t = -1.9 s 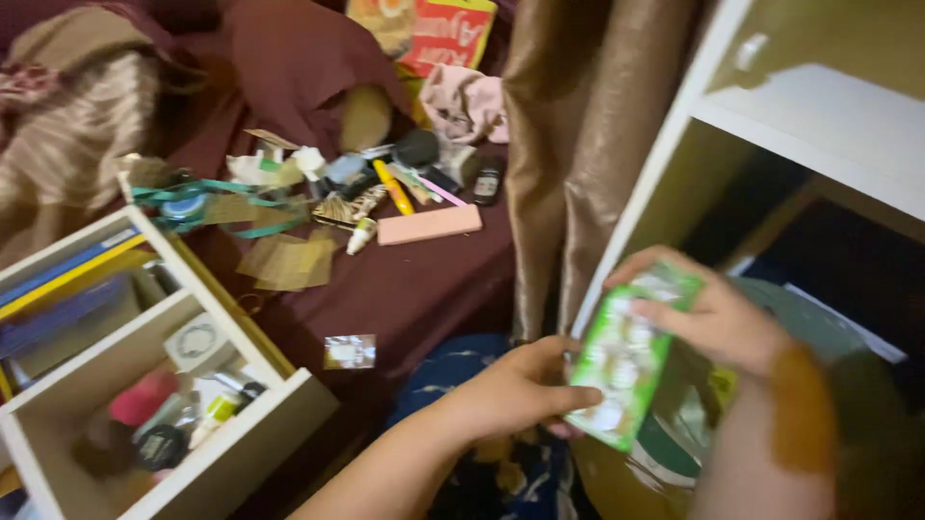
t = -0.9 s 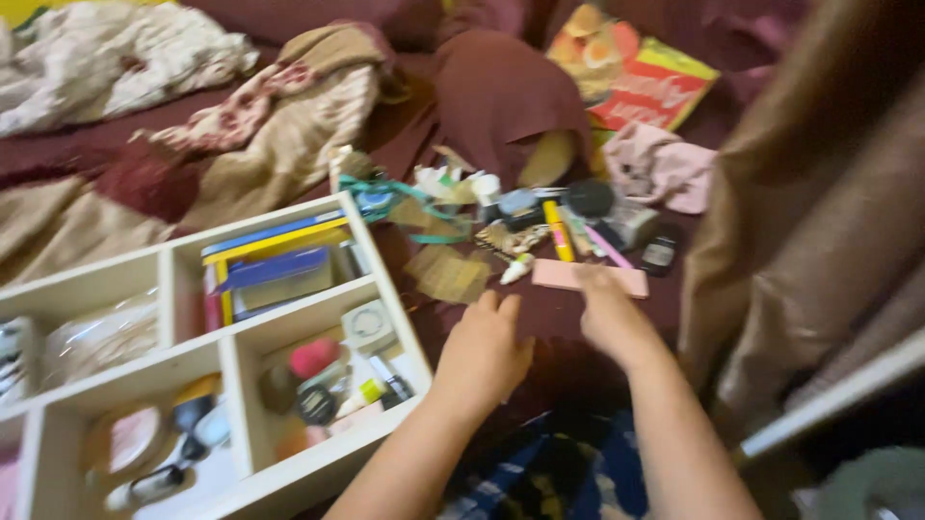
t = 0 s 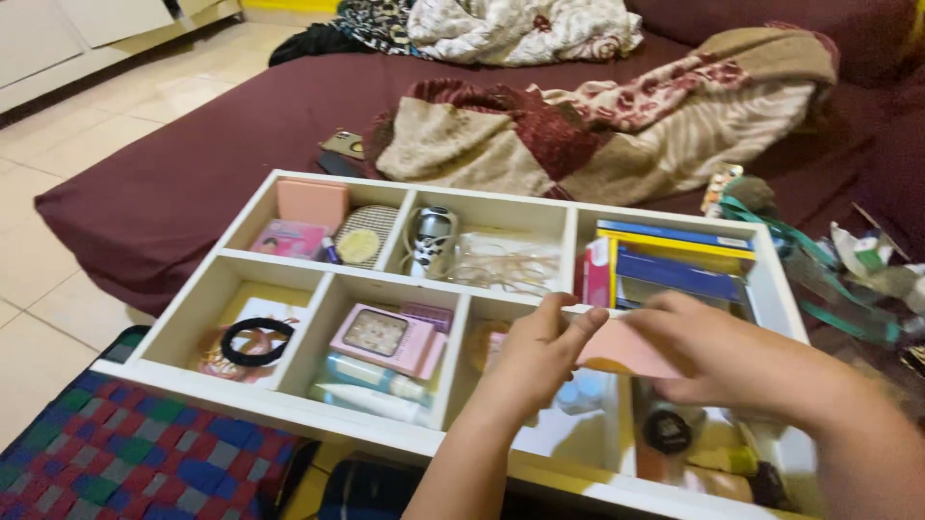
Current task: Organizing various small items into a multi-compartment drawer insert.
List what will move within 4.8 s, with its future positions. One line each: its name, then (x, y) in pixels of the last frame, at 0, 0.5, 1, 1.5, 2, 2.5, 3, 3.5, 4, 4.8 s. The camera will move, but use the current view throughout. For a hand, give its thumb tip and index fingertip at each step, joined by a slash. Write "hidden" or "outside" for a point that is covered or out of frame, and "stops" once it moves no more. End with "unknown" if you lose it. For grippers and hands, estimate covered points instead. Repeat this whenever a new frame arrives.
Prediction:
long flat pink makeup palette: (629, 347) (442, 292) (451, 299) (364, 226) (330, 199) (312, 224) stops
left hand: (604, 314)/(581, 307) (387, 282)/(385, 272) (389, 283)/(396, 282) (313, 242)/(283, 223) (276, 239)/(270, 222) (364, 213)/(350, 201) (697, 305)/(699, 250) (744, 342)/(749, 317) (737, 323)/(741, 302) (740, 326)/(743, 303)
right hand: (652, 393)/(620, 320) (484, 301)/(482, 271) (491, 292)/(489, 289) (405, 228)/(403, 228) (355, 188)/(355, 187) (380, 218)/(367, 186) (690, 303)/(690, 261) (756, 343)/(755, 313) (697, 236)/(692, 219) (762, 256)/(747, 252)

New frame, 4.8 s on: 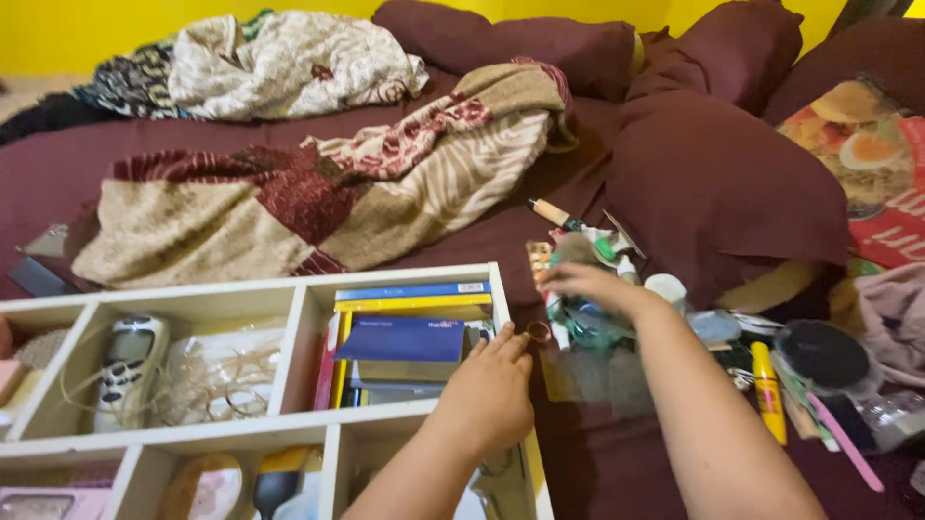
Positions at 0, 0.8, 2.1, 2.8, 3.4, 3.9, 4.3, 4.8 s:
round blue cosmetic jar: (590, 318) (603, 341) (455, 419) (424, 441) (438, 444) (450, 449) (440, 464) (429, 482)
white tube with red end: hidden hidden (566, 345) (566, 345) (566, 345) (566, 345) (566, 345) (577, 329)
left hand: (519, 396)/(524, 361) (436, 395)/(468, 360) (429, 391)/(439, 406) (406, 469)/(401, 424) (412, 462)/(414, 438) (432, 445)/(421, 427) (482, 467)/(493, 430) (392, 489)/(384, 422)
right hand: (548, 290)/(539, 284) (605, 341)/(592, 293) (497, 471)/(459, 461) (459, 488)/(439, 454) (461, 469)/(456, 444) (481, 448)/(477, 433) (597, 375)/(575, 353) (603, 340)/(588, 334)

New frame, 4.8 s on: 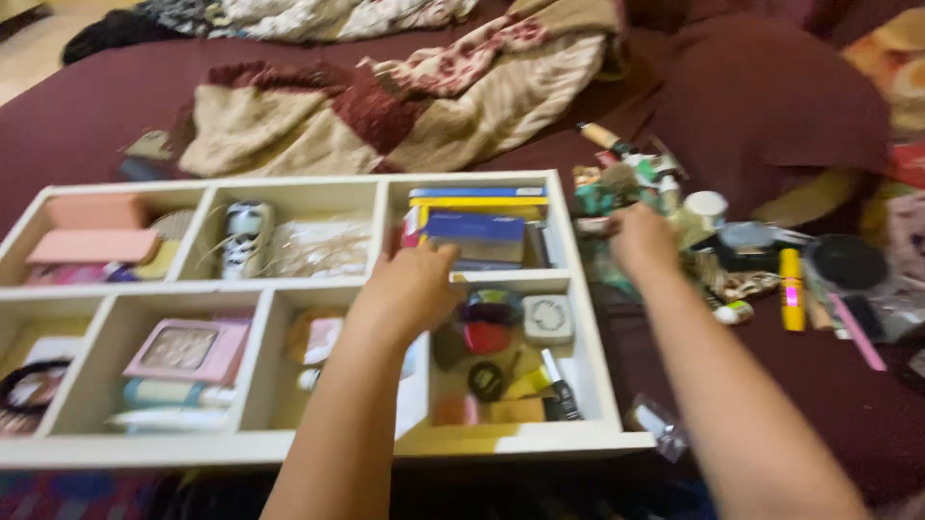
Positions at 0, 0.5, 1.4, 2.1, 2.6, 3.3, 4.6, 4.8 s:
white tube with red end: (597, 225) (439, 279) (355, 412) stops
green measuring tape: (607, 253) (607, 253) (607, 253) (625, 247) (671, 243) (695, 251) (646, 253) (646, 253)
bunch of clear plastic sheets: (634, 286) (634, 286) (634, 286) (634, 286) (634, 286) (648, 292) (641, 306) (637, 302)
left hand: (456, 301)/(450, 262) (315, 355)/(322, 329) (424, 325)/(430, 303) (550, 334)/(550, 299) (586, 317)/(586, 295) (642, 313)/(605, 241) (617, 311)/(619, 290) (613, 296)/(621, 292)
right hand: (618, 237)/(606, 233) (460, 289)/(450, 264) (436, 360)/(436, 335) (658, 256)/(665, 253) (754, 242)/(744, 248) (762, 269)/(770, 249) (676, 242)/(697, 234) (657, 256)/(692, 241)

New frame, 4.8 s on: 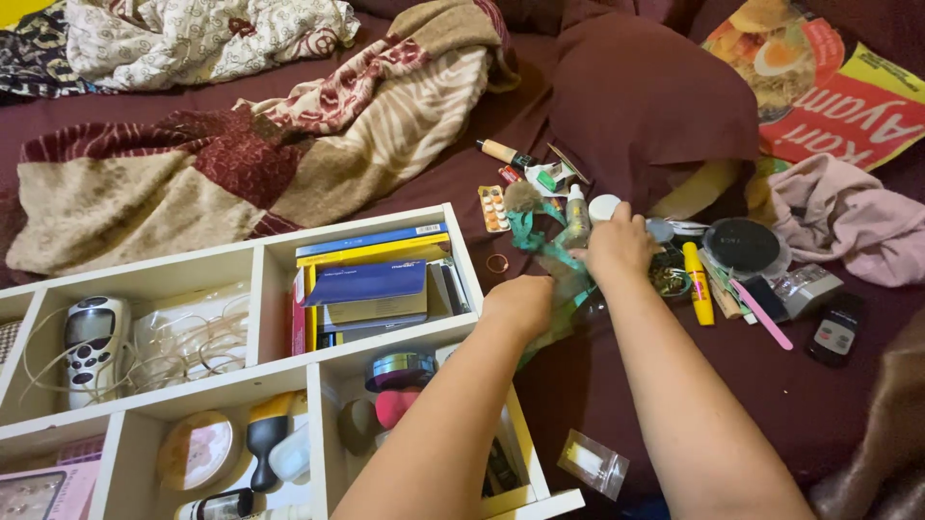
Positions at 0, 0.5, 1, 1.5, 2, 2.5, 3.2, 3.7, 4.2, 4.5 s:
green measuring tape: (556, 257) (559, 259) (546, 262) (573, 247) (766, 468) stops
bunch of clear plastic sheets: (556, 311) (527, 231) (510, 222) (518, 225) (452, 210) (455, 204) (618, 282) (700, 430) (791, 479) outside
orange pill blister pack: (494, 208) (494, 208) (495, 204) (497, 199) (498, 195) (548, 170) (703, 273) (853, 513) outside outside
left hand: (534, 307)/(542, 299) (540, 242)/(524, 229) (495, 216)/(506, 207) (521, 235)/(507, 219) (468, 231)/(450, 230) (473, 226)/(452, 221) (620, 296)/(610, 262) (675, 421)/(690, 398) (759, 480)/(779, 447) (812, 519)/(825, 485)
right hand: (571, 255)/(600, 234) (640, 168)/(640, 166) (534, 234)/(547, 227) (592, 249)/(583, 240) (496, 203)/(491, 208) (557, 188)/(562, 186) (742, 304)/(738, 302) outside outside outside

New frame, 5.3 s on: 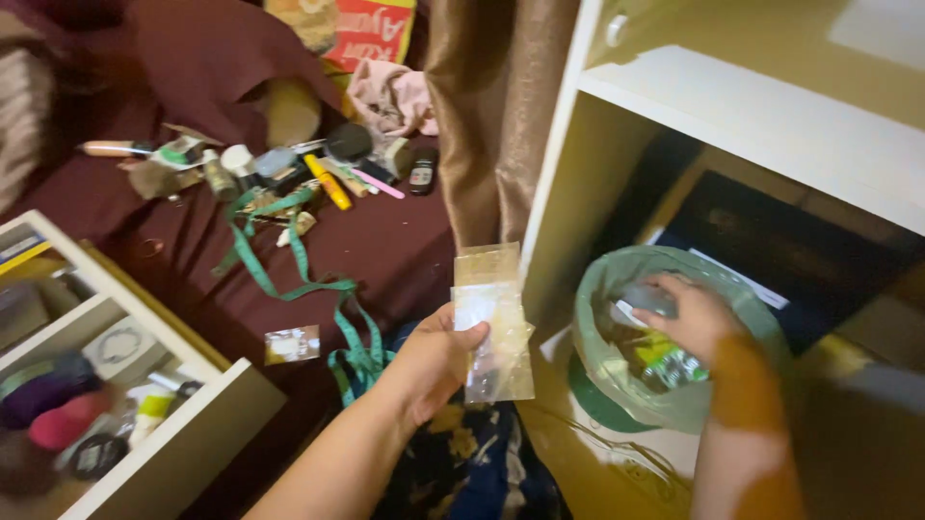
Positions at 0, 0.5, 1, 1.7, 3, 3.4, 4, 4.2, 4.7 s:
bunch of clear plastic sheets: (491, 325) (439, 291) (331, 348) (245, 360) outside outside outside outside outside
left hand: (487, 326)/(499, 307) (436, 313)/(434, 304) (302, 347)/(326, 294) (161, 382)/(177, 324) outside outside outside outside outside
right hand: (639, 313)/(646, 286) (467, 334)/(467, 322) (400, 354)/(395, 336) (345, 320)/(346, 304) outside outside outside outside outside

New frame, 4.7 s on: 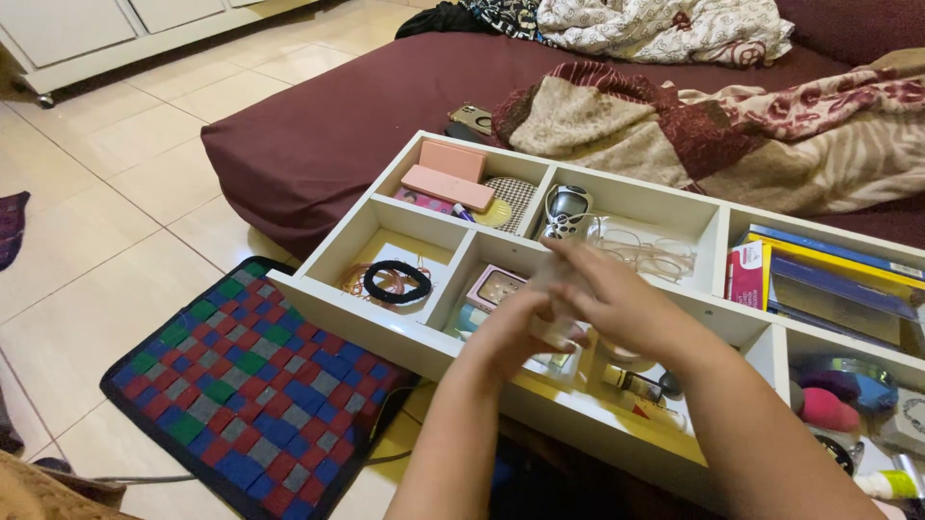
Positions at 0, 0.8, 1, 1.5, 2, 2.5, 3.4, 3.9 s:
bunch of clear plastic sheets: (554, 303) (575, 246) (586, 244) (584, 247) (570, 273) (600, 248) (587, 253) (584, 257)
pink artificial nail box with window: (500, 290) (500, 290) (537, 301) (548, 303) (478, 244) (534, 301) (544, 304) (502, 269)
left hand: (552, 305)/(583, 293) (503, 266)/(502, 259) (508, 296)/(500, 268) (527, 305)/(495, 279) (438, 243)/(436, 239) (500, 282)/(492, 279) (529, 299)/(493, 280) (487, 259)/(479, 257)
right hand: (555, 297)/(546, 238) (604, 252)/(601, 230) (623, 247)/(622, 226) (617, 252)/(617, 228) (596, 269)/(601, 242) (627, 248)/(626, 227) (615, 252)/(613, 233) (614, 256)/(613, 232)

